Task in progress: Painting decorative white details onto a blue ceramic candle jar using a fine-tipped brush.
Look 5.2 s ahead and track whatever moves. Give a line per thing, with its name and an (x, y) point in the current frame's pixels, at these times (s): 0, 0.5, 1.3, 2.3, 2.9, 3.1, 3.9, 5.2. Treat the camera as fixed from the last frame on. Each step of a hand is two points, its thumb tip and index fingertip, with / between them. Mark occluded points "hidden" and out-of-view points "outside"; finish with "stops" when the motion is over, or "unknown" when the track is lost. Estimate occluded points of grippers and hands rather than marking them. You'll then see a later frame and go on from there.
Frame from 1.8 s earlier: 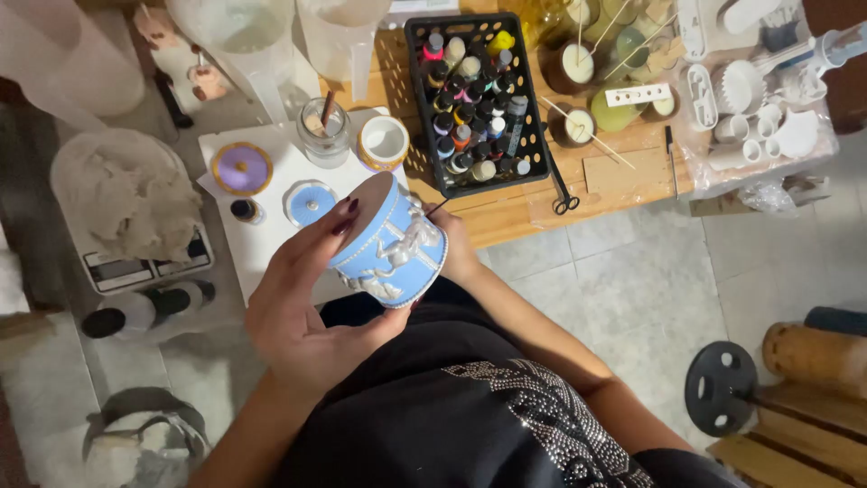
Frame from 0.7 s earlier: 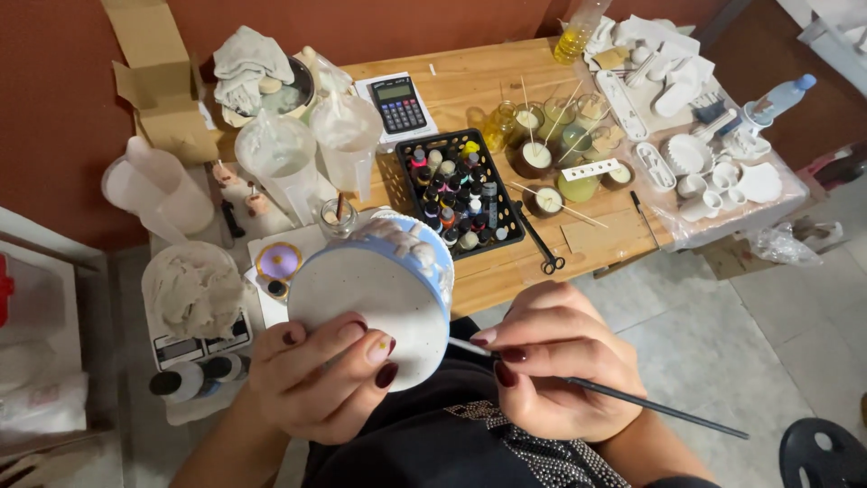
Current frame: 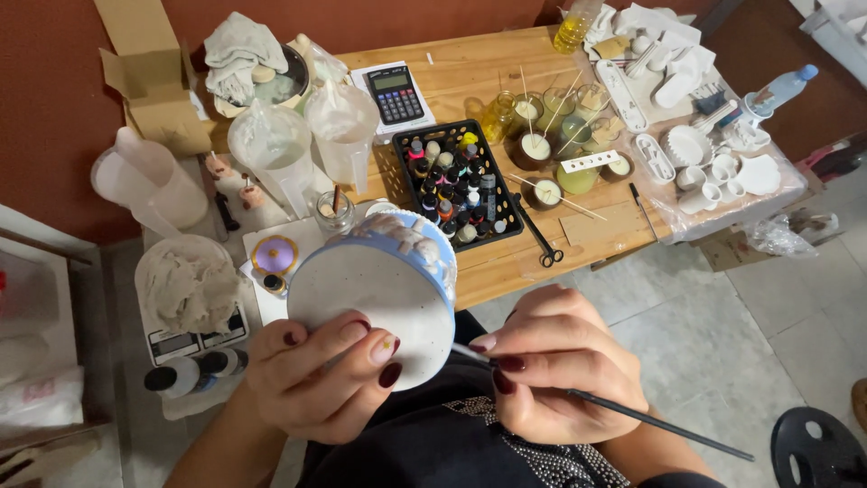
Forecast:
blue ceramic candle jar: (377, 298) (381, 297) (379, 293) (381, 286) (401, 274) (403, 274) (403, 274) (395, 271)
fine-tipped black paintbrush: (599, 401) (572, 422) (577, 416) (579, 395) (567, 389) (560, 386) (554, 384) (581, 374)
left hand: (376, 363)/(379, 381) (374, 357)/(385, 376) (375, 352)/(386, 373) (378, 340)/(377, 359) (433, 338)/(399, 297) (439, 334)/(386, 281) (434, 323)/(388, 279) (421, 319)/(393, 299)
right hand: (499, 372)/(519, 359) (485, 384)/(519, 372) (486, 384)/(519, 364) (496, 356)/(520, 346) (481, 343)/(506, 335) (477, 335)/(501, 333) (472, 335)/(495, 330) (499, 335)/(517, 330)

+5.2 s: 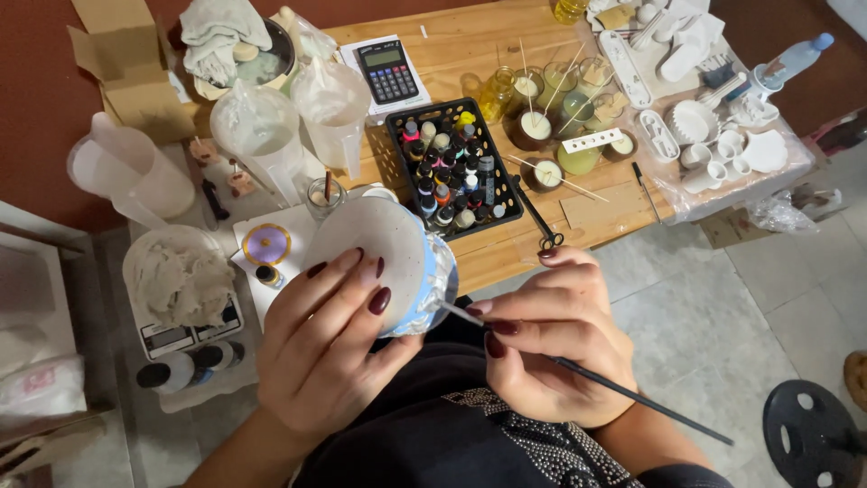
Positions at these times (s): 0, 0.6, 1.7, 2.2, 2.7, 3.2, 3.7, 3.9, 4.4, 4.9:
blue ceramic candle jar: (385, 267) (364, 277) (378, 276) (378, 276) (380, 278) (379, 294) stops
fine-tipped black paintbrush: (583, 371) (590, 365) (585, 372) (589, 358) (592, 340) (618, 346) (611, 352) (611, 352) (611, 351) (608, 333)
left hand: (414, 316)/(382, 297) (390, 327)/(389, 335) (403, 328)/(362, 316) (403, 330)/(359, 322) (403, 331)/(360, 323) (394, 344)/(381, 356) (393, 337)/(382, 351) (393, 337)/(383, 351) (391, 335)/(386, 347) (391, 338)/(382, 353)
right hand: (496, 331)/(515, 327) (500, 326)/(512, 325) (487, 338)/(505, 327) (496, 323)/(509, 317) (499, 301)/(514, 301) (516, 313)/(530, 311) (503, 314)/(516, 308) (504, 316)/(517, 310) (503, 313)/(518, 310) (510, 295)/(520, 296)

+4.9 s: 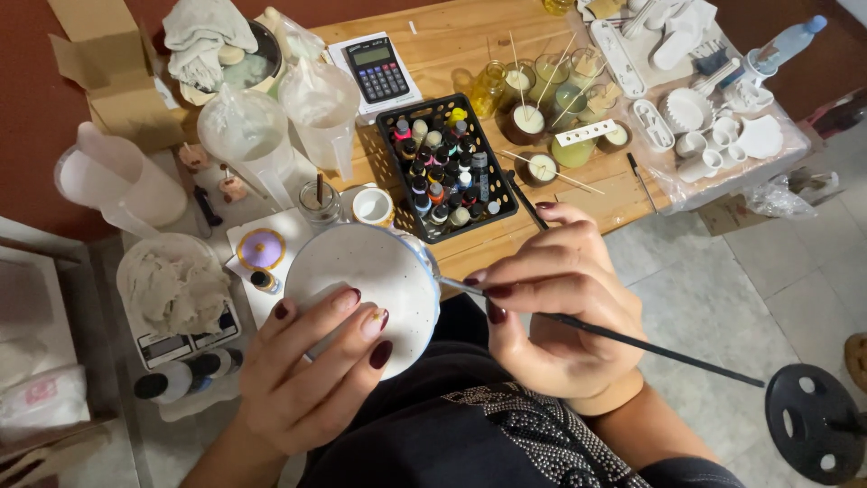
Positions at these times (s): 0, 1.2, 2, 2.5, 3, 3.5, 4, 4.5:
blue ceramic candle jar: (366, 296) (370, 256) (421, 300) (372, 286) (357, 282) (365, 278) (352, 282) (334, 310)
fine-tipped black paintbrush: (597, 331) (468, 265) (503, 245) hidden hidden hidden hidden (440, 279)
left hand: (381, 342)/(372, 358) (382, 312)/(319, 249) (391, 313)/(300, 267) (385, 327)/(347, 268) (374, 318)/(334, 258) (380, 313)/(344, 253) (373, 320)/(336, 260) (353, 336)/(309, 293)
right hand: (498, 295)/(508, 296) (453, 308)/(454, 291) (463, 317)/(422, 207) (504, 235)/(505, 162) (578, 252)/(575, 229) (559, 244)/(556, 230) (558, 268)/(555, 256) (426, 295)/(423, 293)

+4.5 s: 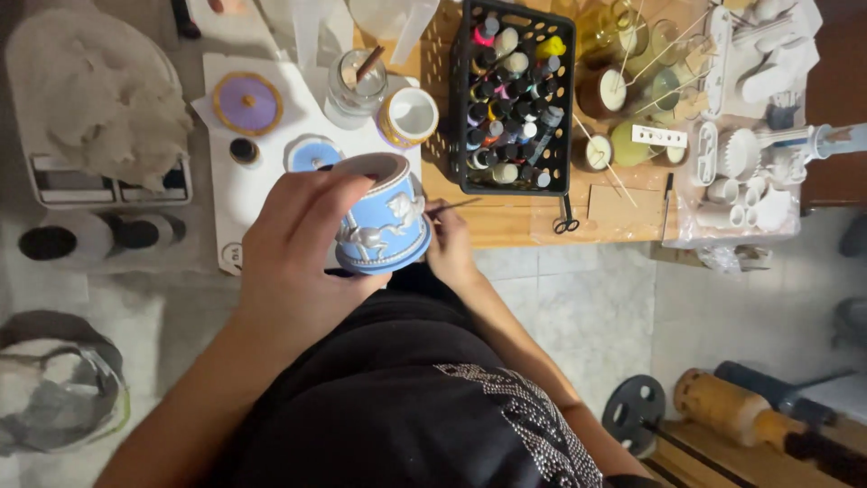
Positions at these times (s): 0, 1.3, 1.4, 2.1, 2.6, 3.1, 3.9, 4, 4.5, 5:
blue ceramic candle jar: (379, 214) (427, 231) (452, 235) (505, 284) (505, 288) (406, 238) (276, 199) (274, 199) (269, 199) (388, 220)
fine-tipped black paintbrush: (447, 206) (602, 210) (705, 289) outside outside (612, 264) (493, 210) (482, 205) (433, 183) (619, 240)
left hand: (381, 253)/(366, 183) (434, 269)/(417, 211) (449, 279)/(448, 225) (481, 338)/(521, 308) (489, 331)/(516, 308) (413, 288)/(386, 245) (315, 229)/(224, 186) (314, 228)/(223, 186) (309, 228)/(222, 188) (404, 263)/(352, 195)
right hand: (425, 216)/(421, 212) (584, 217)/(589, 197) (702, 285)/(713, 270) (629, 447)/(653, 446) (629, 439)/(646, 436) (594, 248)/(596, 242) (348, 216)/(343, 171) (347, 218)/(347, 169) (395, 207)/(400, 185) (613, 250)/(602, 231)

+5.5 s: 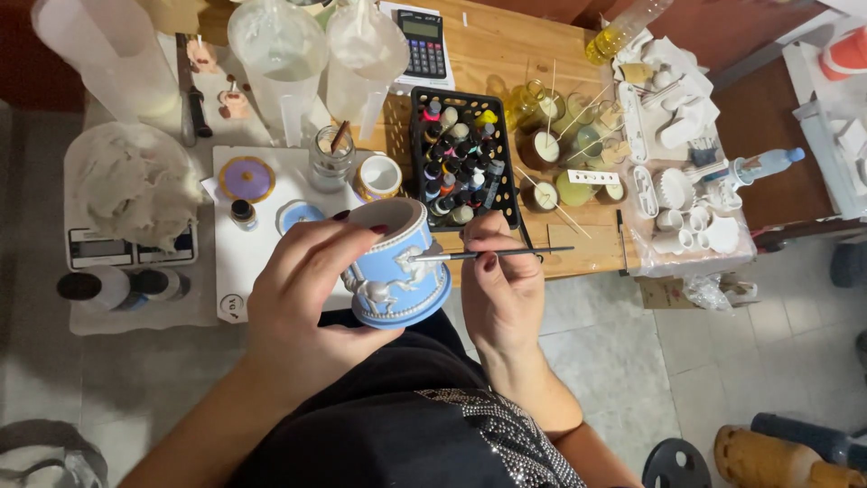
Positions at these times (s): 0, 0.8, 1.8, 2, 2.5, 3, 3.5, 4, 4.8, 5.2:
fine-tipped black paintbrush: (493, 252) (561, 353) (537, 372) (537, 372) (542, 361) (537, 365) (536, 366) (535, 359) stops
left hand: (397, 312)/(371, 234) (398, 284)/(384, 246) (401, 283)/(389, 256) (400, 280)/(390, 254) (403, 279)/(392, 256) (401, 278)/(389, 255) (404, 282)/(388, 252) (401, 291)/(389, 247) (399, 304)/(394, 247) (400, 297)/(397, 246)
right hand: (484, 265)/(472, 249) (520, 337)/(518, 312) (494, 347)/(496, 325) (493, 352)/(497, 327) (495, 347)/(496, 322) (500, 347)/(501, 322) (495, 339)/(494, 316) (488, 340)/(490, 318) (488, 339)/(489, 315) (487, 332)/(489, 310)

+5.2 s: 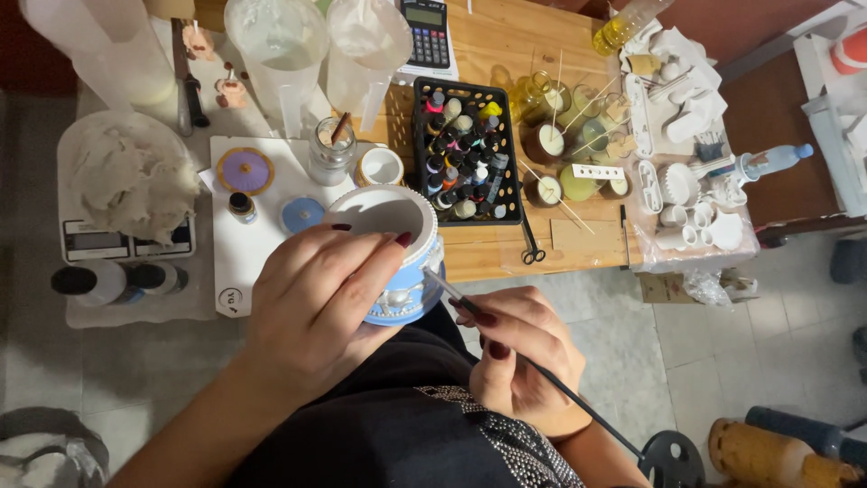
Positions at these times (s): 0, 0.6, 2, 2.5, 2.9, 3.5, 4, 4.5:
blue ceramic candle jar: (386, 253) (383, 255) (384, 246) (385, 248) (383, 254) (379, 270) stops
fine-tipped black paintbrush: (534, 363) (534, 358) (564, 387) (570, 377) (601, 367) (561, 383) (552, 381) (559, 381)
left hand: (402, 296)/(400, 245) (403, 299)/(399, 243) (399, 299)/(421, 290) (394, 301)/(416, 292) (393, 295)/(372, 272) (370, 302)/(372, 315) (371, 299)/(374, 321) (376, 301)/(377, 326)
right hand: (491, 334)/(493, 312) (493, 334)/(494, 311) (516, 355)/(509, 334) (525, 352)/(518, 331) (555, 358)/(555, 336) (512, 360)/(521, 346) stops

